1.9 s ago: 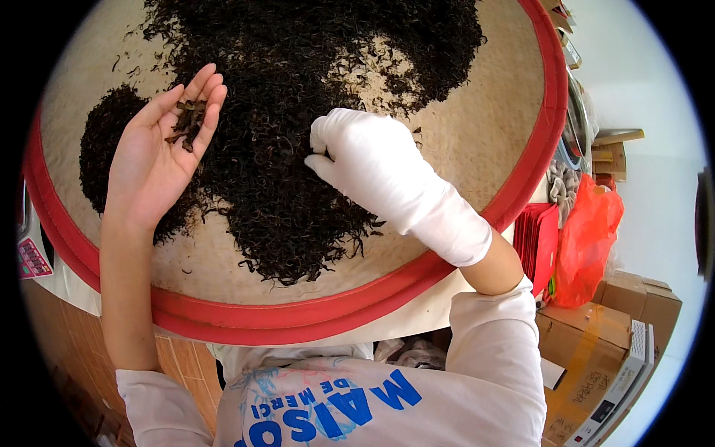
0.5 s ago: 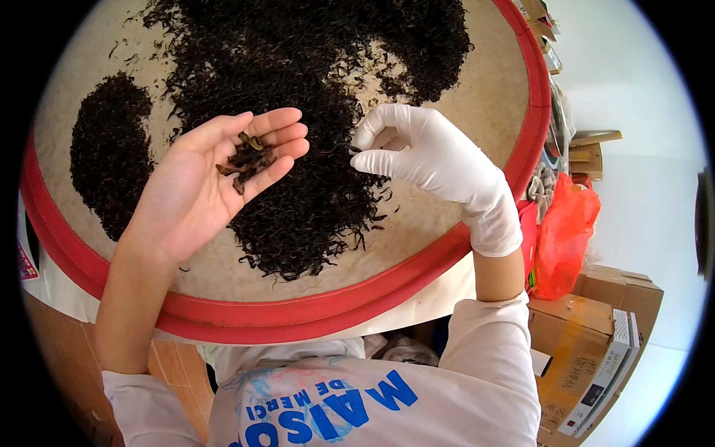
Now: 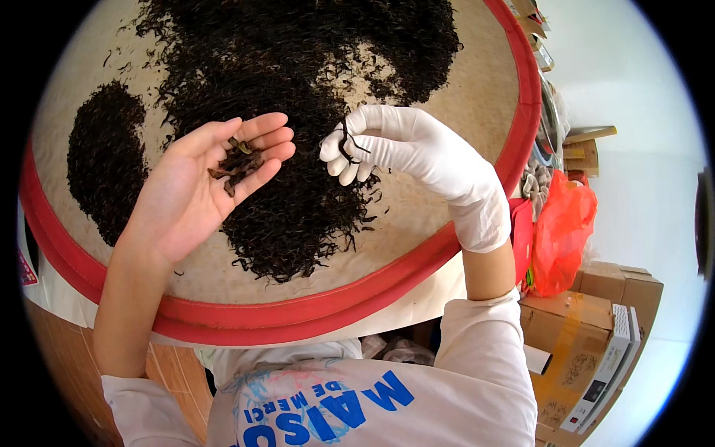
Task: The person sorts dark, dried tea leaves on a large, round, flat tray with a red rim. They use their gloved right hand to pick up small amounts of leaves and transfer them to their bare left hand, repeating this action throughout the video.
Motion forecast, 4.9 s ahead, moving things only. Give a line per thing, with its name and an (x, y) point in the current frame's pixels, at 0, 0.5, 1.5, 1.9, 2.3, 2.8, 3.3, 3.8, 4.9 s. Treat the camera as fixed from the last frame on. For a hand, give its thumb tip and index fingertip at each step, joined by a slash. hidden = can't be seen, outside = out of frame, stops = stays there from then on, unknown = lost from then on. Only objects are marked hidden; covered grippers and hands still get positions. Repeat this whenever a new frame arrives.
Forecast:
handful of dried tea leaves: (238, 163) (242, 167) (261, 181) (246, 170) (228, 156) (227, 155) (226, 155) (230, 157) (233, 159)
left hand: (235, 116)/(277, 119) (240, 119)/(279, 125) (256, 130)/(301, 147) (242, 123)/(283, 127) (222, 113)/(258, 109) (218, 112)/(257, 112) (222, 113)/(258, 110) (223, 116)/(261, 116) (229, 115)/(266, 115)
right hand: (350, 144)/(333, 150) (337, 162)/(340, 160) (309, 147)/(302, 126) (373, 135)/(368, 127) (343, 158)/(344, 147) (361, 119)/(331, 129) (351, 122)/(322, 113) (360, 124)/(341, 101) (352, 137)/(341, 119)

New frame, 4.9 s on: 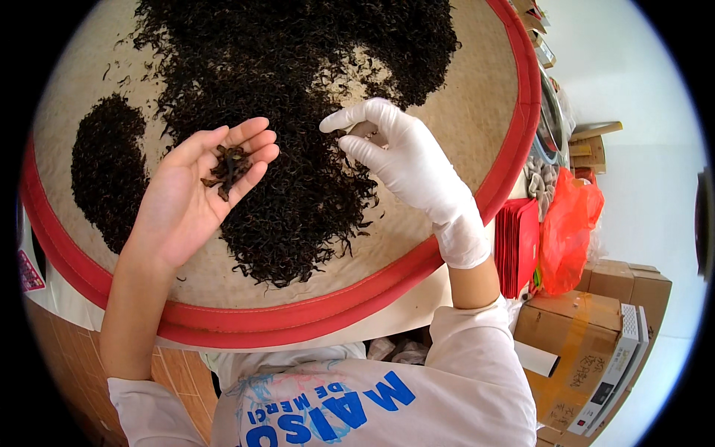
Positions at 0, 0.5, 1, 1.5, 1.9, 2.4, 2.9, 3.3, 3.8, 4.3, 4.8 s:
handful of dried tea leaves: (229, 169) (256, 192) (203, 143) (169, 119) (161, 116) (163, 116) (181, 126) (236, 161) (176, 124) stops
left hand: (223, 126)/(260, 124) (248, 146)/(289, 157) (189, 111)/(229, 99) (153, 95)/(186, 72) (146, 92)/(177, 68) (149, 91)/(182, 68) (171, 97)/(205, 79) (216, 113)/(267, 115) (158, 98)/(197, 78) stops
right hand: (346, 143)/(334, 125) (299, 164)/(286, 133) (376, 126)/(372, 120) (364, 113)/(347, 91) (327, 138)/(295, 107) (302, 170)/(301, 153) (309, 149)/(306, 140) (283, 130)/(281, 110) (289, 250)/(278, 240) (297, 145)/(297, 127) (294, 136)/(292, 135)

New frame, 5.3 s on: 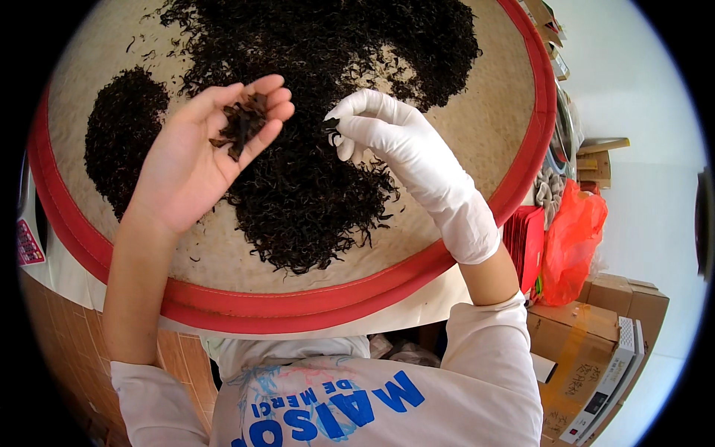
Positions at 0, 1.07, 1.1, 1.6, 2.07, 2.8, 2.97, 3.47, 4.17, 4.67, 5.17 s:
handful of dried tea leaves: (242, 123) (231, 114) (231, 114) (250, 131) (267, 146) (218, 106) (215, 104) (211, 101) (217, 103) (208, 99) (209, 98)
left hand: (236, 85)/(274, 84) (229, 77)/(261, 72) (228, 77)/(261, 71) (247, 91)/(284, 94) (263, 100)/(300, 110) (208, 75)/(242, 66) (205, 74)/(239, 63) (198, 74)/(237, 64) (202, 76)/(239, 65) (197, 71)/(232, 55) (197, 70)/(231, 56)
right hand: (339, 122)/(329, 125) (311, 173)/(310, 159) (311, 172)/(312, 159) (339, 126)/(331, 129) (327, 129)/(318, 111) (362, 131)/(357, 125) (365, 128)/(361, 109) (341, 145)/(325, 119) (307, 188)/(304, 116) (336, 143)/(318, 113) (338, 178)/(335, 128)

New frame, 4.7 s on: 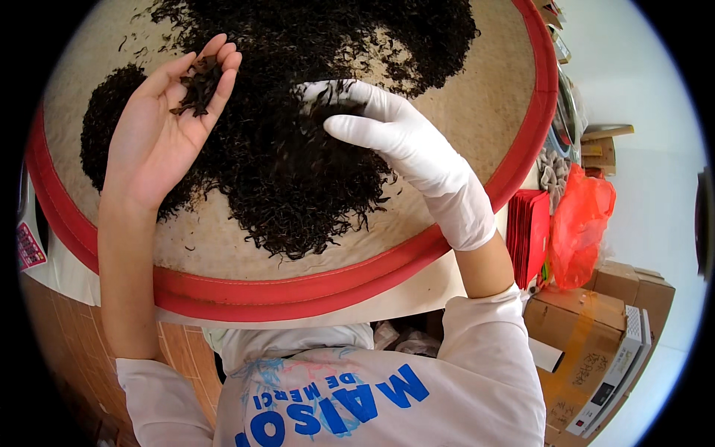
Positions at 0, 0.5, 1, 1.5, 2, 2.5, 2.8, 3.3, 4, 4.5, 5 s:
handful of dried tea leaves: (199, 86) (200, 86) (199, 86) (202, 86) (202, 85) (203, 84) (198, 85) (183, 80) (171, 74) (165, 68) (168, 68)
left hand: (186, 59)/(222, 42) (187, 58)/(221, 43) (185, 59)/(219, 43) (189, 59)/(224, 43) (190, 58)/(225, 43) (190, 57)/(225, 44) (184, 59)/(219, 41) (167, 58)/(204, 38) (153, 55)/(186, 32) (147, 51)/(181, 28) (147, 53)/(181, 29)
right hand: (328, 122)/(310, 94) (333, 160)/(330, 110) (336, 128)/(334, 111) (282, 159)/(290, 145) (298, 123)/(293, 125) (337, 105)/(330, 90) (367, 215)/(358, 150) (324, 112)/(314, 77) (288, 169)/(236, 109) (322, 66)/(320, 42) (297, 165)/(257, 105)

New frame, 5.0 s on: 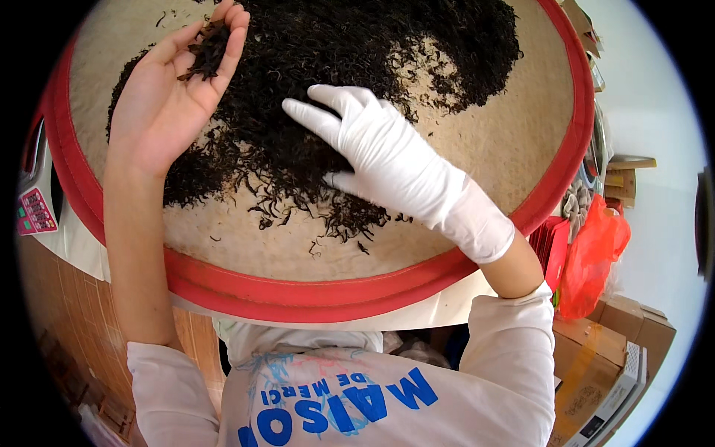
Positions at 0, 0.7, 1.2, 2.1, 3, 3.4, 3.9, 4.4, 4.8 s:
handful of dried tea leaves: (208, 50) (206, 53) (225, 58) (292, 111) (245, 77) (246, 78) (259, 88) (291, 117) (299, 127)
left hand: (187, 31)/(225, 11) (188, 35)/(225, 14) (206, 34)/(246, 16) (289, 72)/(320, 78) (235, 48)/(272, 43) (237, 49)/(274, 43) (257, 56)/(287, 50) (291, 80)/(321, 85) (299, 89)/(333, 98)
right hand: (334, 167)/(302, 101) (339, 151)/(333, 137) (325, 152)/(334, 141) (393, 76)/(384, 66) (407, 143)/(396, 132) (369, 185)/(369, 181) (367, 148)/(357, 141) (370, 128)/(350, 111) (369, 165)/(363, 158)

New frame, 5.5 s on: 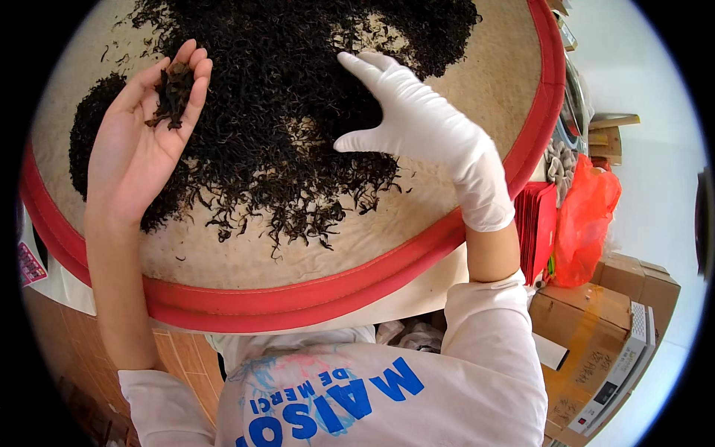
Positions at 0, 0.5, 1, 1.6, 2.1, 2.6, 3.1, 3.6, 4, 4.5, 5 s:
handful of dried tea leaves: (172, 94) (163, 94) (165, 92) (178, 93) (180, 93) (188, 102) (200, 108) (230, 127) (161, 88) stops
left hand: (154, 72)/(192, 52) (147, 70)/(180, 47) (149, 69)/(185, 47) (164, 67)/(198, 50) (165, 67)/(200, 49) (176, 69)/(208, 58) (192, 73)/(225, 66) (219, 87)/(257, 87) (144, 67)/(179, 40) stops
right hand: (345, 131)/(346, 58) (333, 104)/(321, 91) (334, 199)/(291, 100) (305, 119)/(302, 94) (281, 121)/(277, 112) (318, 69)/(288, 83) (312, 93)/(309, 73) (302, 87)/(292, 55) (281, 197)/(247, 164) (345, 160)/(320, 135) (311, 221)/(266, 157)

